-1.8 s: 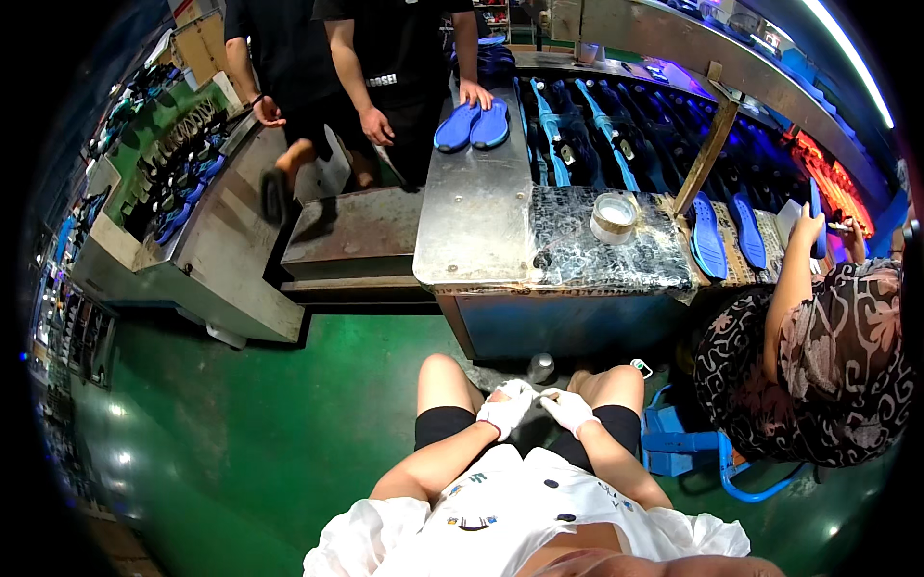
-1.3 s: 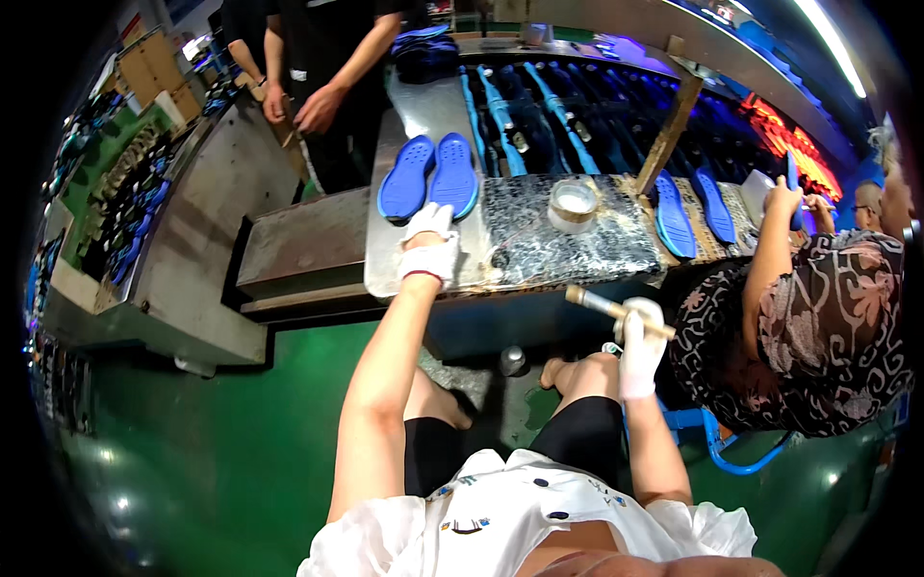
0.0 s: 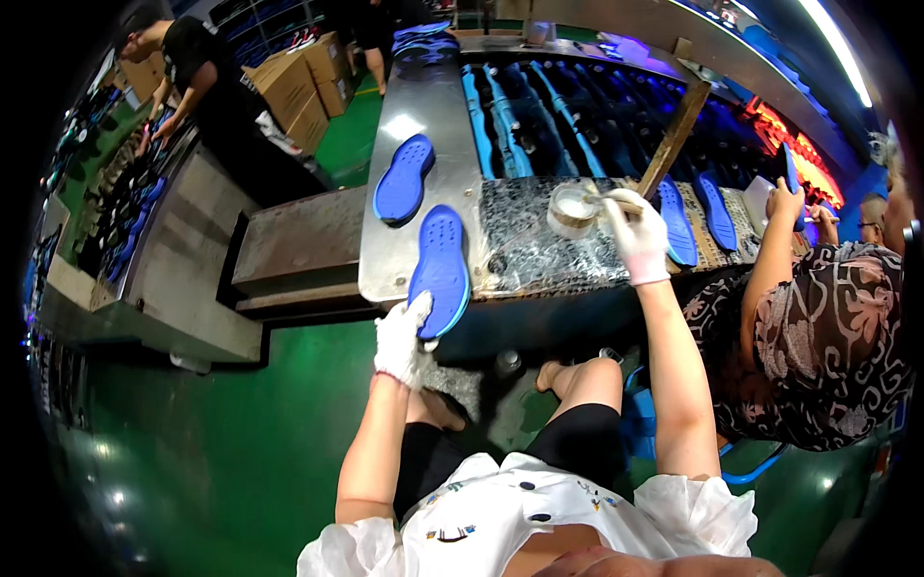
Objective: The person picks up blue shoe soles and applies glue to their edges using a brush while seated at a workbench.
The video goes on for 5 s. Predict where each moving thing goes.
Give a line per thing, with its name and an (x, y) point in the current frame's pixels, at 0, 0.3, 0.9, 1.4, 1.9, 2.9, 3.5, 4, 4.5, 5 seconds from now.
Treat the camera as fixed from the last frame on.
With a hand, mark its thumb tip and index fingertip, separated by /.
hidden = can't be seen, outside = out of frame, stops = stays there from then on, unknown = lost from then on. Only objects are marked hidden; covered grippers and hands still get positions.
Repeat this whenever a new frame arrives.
wooden-handled glue brush: (612, 202) (643, 308) (567, 370) (566, 374) (569, 370) (598, 338) (562, 353) (524, 394) (525, 384) (527, 374)
blue shoe sole with cyan edge: (440, 270) (389, 270) (431, 306) (430, 306) (455, 294) (443, 283) (446, 315) (662, 294) (674, 222) (674, 222)
blue shoe sole with cyan edge: hidden hidden hidden hidden hidden hidden (445, 180) (445, 180) (445, 180) (415, 177)
left hand: (427, 297)/(429, 300) (452, 301)/(421, 281) (487, 334)/(444, 318) (490, 336)/(442, 319) (499, 338)/(472, 322) (476, 306)/(467, 290) (478, 363)/(460, 336) (655, 327)/(645, 324) (635, 323)/(642, 313) (406, 230)/(400, 218)
right hand: (610, 203)/(613, 194) (652, 306)/(650, 297) (561, 367)/(563, 366) (562, 370)/(564, 368) (565, 364)/(567, 363) (594, 360)/(601, 330) (547, 374)/(554, 349) (519, 392)/(517, 376) (526, 384)/(526, 373) (524, 380)/(526, 364)

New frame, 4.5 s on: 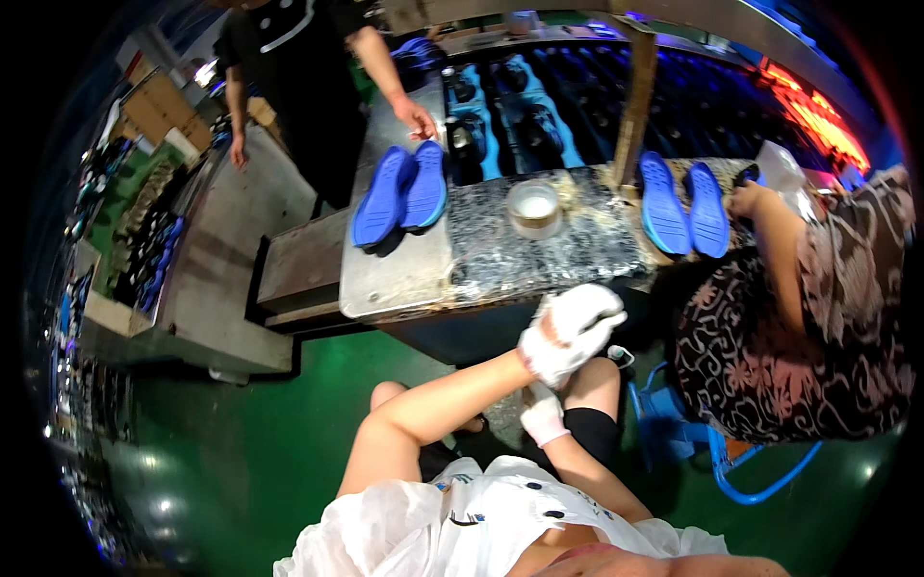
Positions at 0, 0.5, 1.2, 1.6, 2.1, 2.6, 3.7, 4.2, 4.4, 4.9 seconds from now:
wooden-handled glue brush: (517, 390) (519, 379) (532, 379) (532, 386) (504, 392) (508, 385) (554, 378) (542, 377) stops
blue shoe sole with cyan edge: (381, 198) (377, 195) (348, 271) (346, 292) (357, 303) (360, 301) (669, 190) stops
blue shoe sole with cyan edge: (424, 185) (424, 185) (424, 185) (424, 185) (424, 185) (424, 185) (424, 185) (424, 185) (421, 199) (421, 286)
left hand: (612, 323)/(616, 310) (381, 247)/(375, 235) (381, 307)/(374, 294) (421, 340)/(389, 321) (439, 349)/(410, 330) (437, 349)/(410, 334) (666, 222)/(662, 228) (420, 232)/(412, 216) (416, 251)/(412, 244) (412, 313)/(411, 310)
right hand: (520, 390)/(521, 378) (516, 386)/(518, 369) (530, 387)/(530, 373) (538, 388)/(531, 376) (499, 394)/(495, 384) (506, 387)/(501, 381) (546, 378)/(546, 379) (534, 377)/(536, 379) (539, 376)/(539, 377) (548, 378)/(547, 379)

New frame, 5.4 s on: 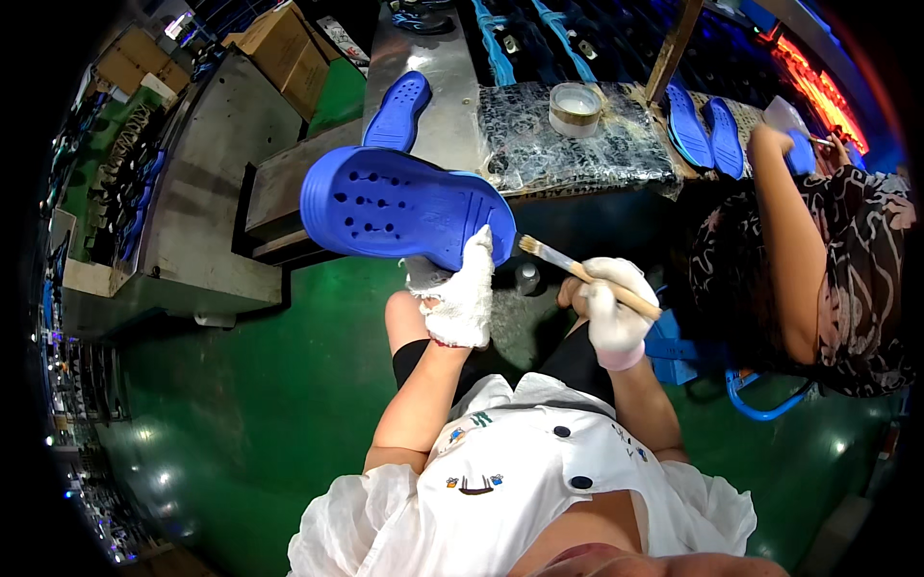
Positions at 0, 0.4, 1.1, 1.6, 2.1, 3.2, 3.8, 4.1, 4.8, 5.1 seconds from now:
wooden-handled glue brush: (589, 277) (575, 273) (576, 281) (581, 282) (581, 287) (569, 283) (575, 277) (559, 288) (565, 303) (565, 292)
blue shoe sole with cyan edge: (397, 114) (397, 114) (397, 114) (397, 114) (397, 114) (371, 137) (352, 222) (372, 221) (369, 232) (376, 230)
blue shoe sole with cyan edge: (409, 206) (418, 207) (417, 211) (412, 211) (601, 178) (686, 123) stops
left hand: (482, 227)/(442, 213) (489, 235)/(455, 216) (491, 235)/(466, 219) (489, 235)/(446, 211) (622, 210)/(588, 165) (353, 146)/(345, 163) (422, 238)/(374, 232) (451, 249)/(409, 238) (453, 249)/(419, 238) (460, 251)/(419, 237)
right hand: (588, 281)/(586, 268) (584, 271)/(573, 264) (575, 279)/(575, 275) (577, 278)/(578, 274) (577, 281)/(573, 281) (577, 277)/(572, 280) (578, 282)/(574, 268) (556, 294)/(553, 281) (562, 298)/(559, 292) (557, 292)/(556, 286)

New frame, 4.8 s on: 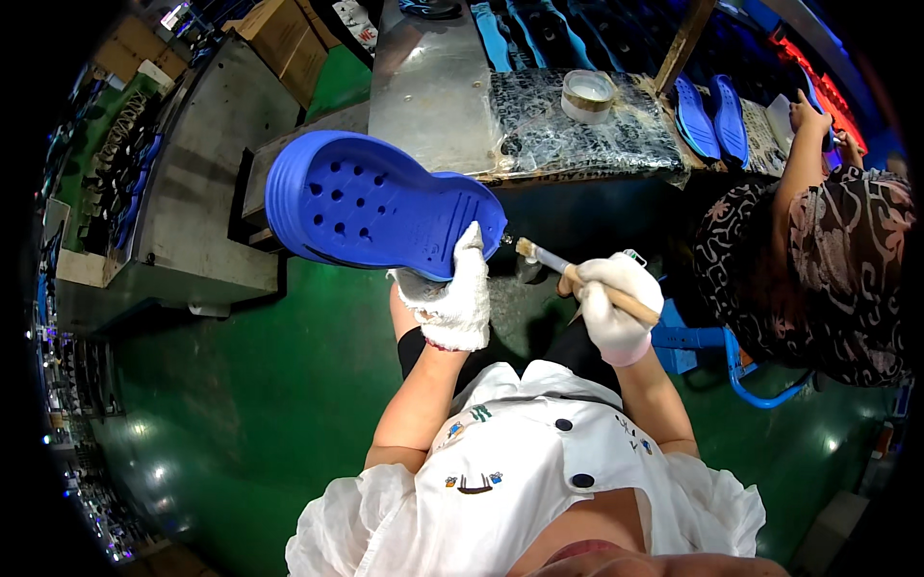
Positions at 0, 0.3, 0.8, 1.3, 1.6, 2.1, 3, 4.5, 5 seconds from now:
wooden-handled glue brush: (586, 281) (586, 270) (590, 248) (561, 290) (566, 279) (560, 280) (555, 289) (609, 77) (634, 90)
blue shoe sole with cyan edge: (387, 205) (393, 205) (374, 186) (560, 170) (694, 160) (701, 111) stops
blue shoe sole with cyan edge: hidden hidden hidden hidden hidden outside outside (453, 166) (456, 166)
left hand: (474, 225)/(438, 214) (480, 227)/(437, 212) (404, 201)/(405, 188) (584, 210)/(579, 205) (694, 180)/(685, 180) (575, 240)/(567, 254) (495, 203)/(484, 187) (422, 209)/(414, 205) (450, 191)/(456, 196)
right hand: (582, 277)/(582, 270) (578, 271)/(579, 263) (589, 251)/(588, 244) (557, 273)/(558, 272) (556, 277)/(557, 276) (554, 278)/(556, 278) (552, 285)/(554, 285) (608, 78)/(608, 73) (632, 91)/(633, 83)

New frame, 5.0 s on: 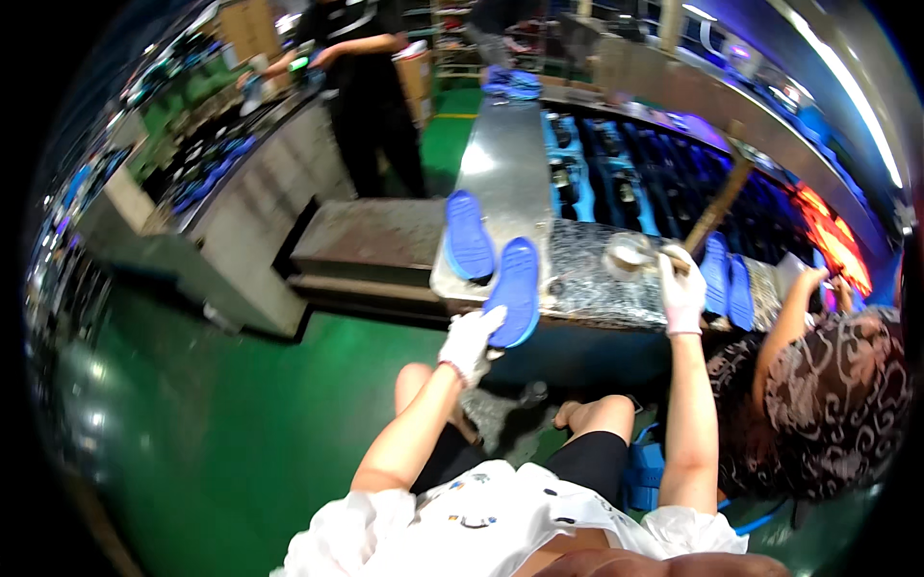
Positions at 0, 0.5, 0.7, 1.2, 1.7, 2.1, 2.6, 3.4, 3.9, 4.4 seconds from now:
wooden-handled glue brush: (663, 257) (658, 342) (658, 344) (648, 352) (632, 374) (605, 380) (612, 383) (613, 383) (625, 377) (563, 406)
blue shoe sole with cyan edge: (513, 293) (494, 262) (515, 259) (512, 253) (472, 272) (488, 285) (476, 285) (491, 286) (477, 265) (496, 276)
left hand: (501, 311)/(502, 316) (531, 316)/(486, 297) (539, 315)/(506, 301) (529, 312)/(502, 301) (526, 323)/(489, 303) (540, 336)/(499, 320) (534, 340)/(488, 312) (549, 343)/(527, 327) (506, 287)/(506, 285) (519, 289)/(530, 301)
right hand: (661, 258)/(663, 251) (670, 342)/(668, 333) (674, 345)/(670, 336) (664, 351)/(662, 339) (647, 375)/(645, 363) (603, 380)/(606, 372) (606, 380)/(609, 375) (611, 381)/(613, 376) (629, 378)/(627, 372) (563, 405)/(562, 400)

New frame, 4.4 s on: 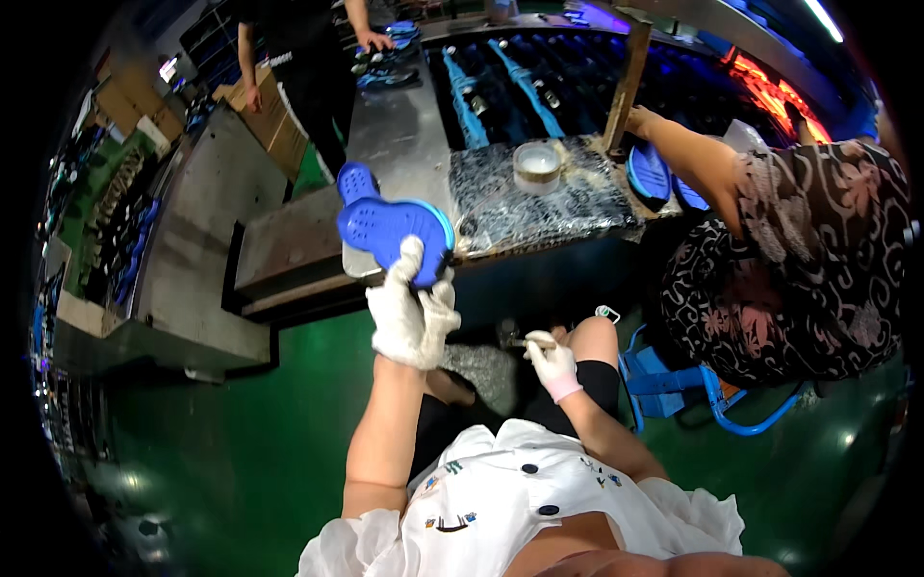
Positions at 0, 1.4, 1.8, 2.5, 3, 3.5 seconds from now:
wooden-handled glue brush: (531, 343) (535, 335) (535, 341) (554, 305) (542, 323) (531, 335)
blue shoe sole with cyan edge: (397, 238) (648, 167) stops
blue shoe sole with cyan edge: (357, 185) (357, 185) (366, 212) (319, 259) (363, 260) (359, 266)
left hand: (413, 247)/(433, 254) (533, 182)/(524, 171) (356, 215)/(338, 234) (379, 270)/(343, 279) (428, 288)/(385, 295) (424, 290)/(374, 293)
right hand: (530, 343)/(528, 337) (529, 332)/(526, 336) (532, 336)/(531, 336) (562, 305)/(556, 297) (536, 327)/(534, 316) (528, 337)/(525, 328)

